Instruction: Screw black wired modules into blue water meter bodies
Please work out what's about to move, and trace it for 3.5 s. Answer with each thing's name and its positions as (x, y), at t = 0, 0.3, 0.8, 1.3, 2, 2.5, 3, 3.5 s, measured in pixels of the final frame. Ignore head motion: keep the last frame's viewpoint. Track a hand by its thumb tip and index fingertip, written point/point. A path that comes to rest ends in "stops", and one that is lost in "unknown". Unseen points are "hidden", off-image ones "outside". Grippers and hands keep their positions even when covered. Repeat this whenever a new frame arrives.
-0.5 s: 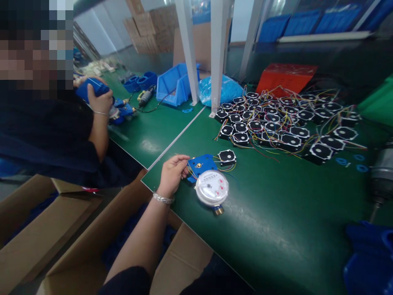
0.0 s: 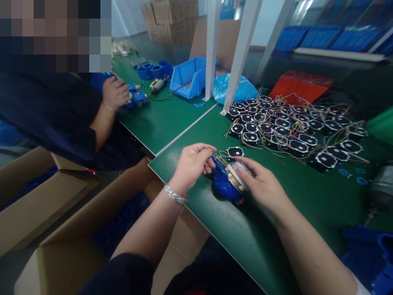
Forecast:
blue water meter with white dial: (227, 180) (227, 181) (226, 182) (224, 182) (230, 184) (232, 191) (234, 195) (236, 197)
left hand: (211, 151)/(217, 151) (208, 141)/(215, 141) (211, 141)/(216, 138) (208, 137)/(214, 133) (217, 179)/(204, 159) (217, 193)/(203, 177) (219, 201)/(208, 185) (220, 204)/(209, 192)
right hand: (236, 168)/(233, 159) (236, 167)/(234, 160) (237, 167)/(234, 160) (236, 169)/(235, 160) (246, 173)/(239, 163) (248, 182)/(236, 166) (251, 184)/(239, 169) (252, 186)/(242, 171)

